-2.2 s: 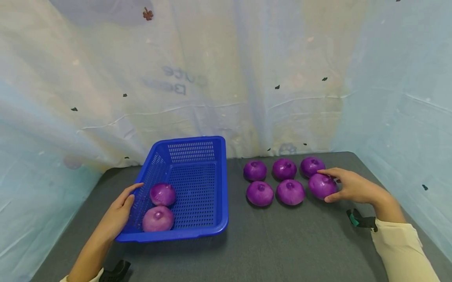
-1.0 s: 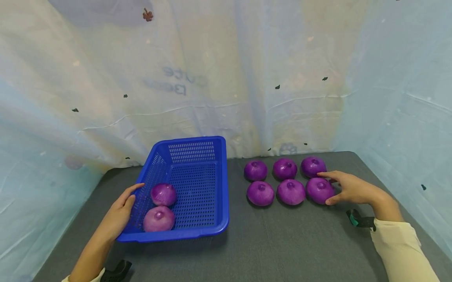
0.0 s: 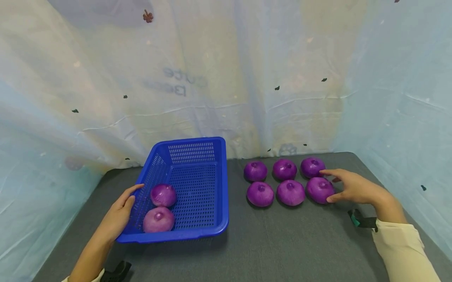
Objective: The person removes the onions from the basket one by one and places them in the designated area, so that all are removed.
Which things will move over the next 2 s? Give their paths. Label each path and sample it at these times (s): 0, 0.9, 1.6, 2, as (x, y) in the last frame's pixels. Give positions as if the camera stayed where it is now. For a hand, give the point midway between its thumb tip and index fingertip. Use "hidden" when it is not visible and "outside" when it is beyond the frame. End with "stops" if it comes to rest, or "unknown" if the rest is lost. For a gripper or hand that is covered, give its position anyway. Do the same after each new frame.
right hand: (320, 187) (289, 185) (231, 189) (193, 189)

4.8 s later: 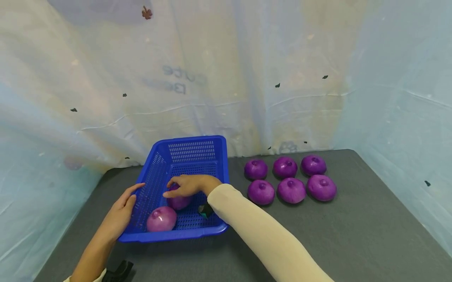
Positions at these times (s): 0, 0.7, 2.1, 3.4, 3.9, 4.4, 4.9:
shiny purple onion: (179, 197) (179, 196) (184, 192) (228, 208) (238, 213) (252, 210) (263, 211)
right hand: (161, 192) (173, 197) (177, 191) (223, 209) (233, 214) (248, 211) (260, 212)

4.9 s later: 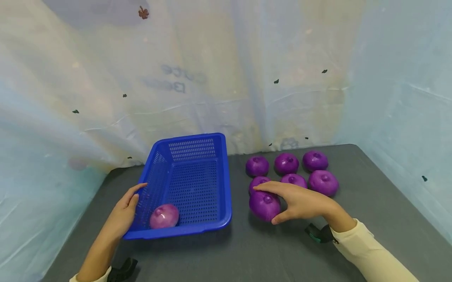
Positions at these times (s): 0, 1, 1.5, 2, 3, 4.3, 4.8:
shiny purple onion: (265, 205) (269, 220) (269, 217) stops
right hand: (261, 206) (267, 223) (268, 218) (267, 219) (270, 216) (184, 207) (163, 207)

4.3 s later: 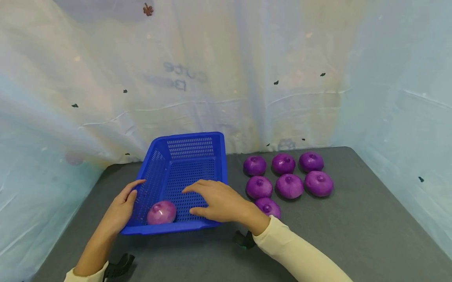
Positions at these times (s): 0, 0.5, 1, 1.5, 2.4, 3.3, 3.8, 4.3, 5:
pale pink-purple onion: (162, 213) (162, 213) (160, 214) (161, 214) (170, 213) (166, 198) (174, 193) (195, 198) (238, 197)
right hand: (182, 203) (161, 204) (154, 209) (160, 211) (169, 212) (162, 197) (170, 192) (190, 197) (235, 196)

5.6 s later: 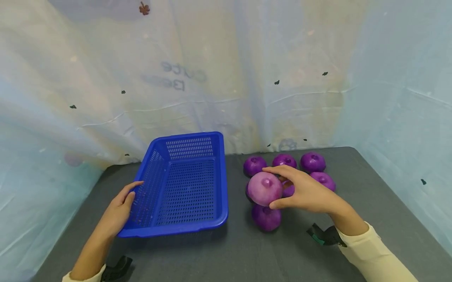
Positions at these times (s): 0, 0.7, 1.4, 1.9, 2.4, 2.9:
pale pink-purple onion: (265, 189) (290, 197) (299, 211) (299, 215) (299, 219) (298, 219)
right hand: (264, 189) (289, 196) (297, 210) (299, 215) (299, 219) (297, 220)

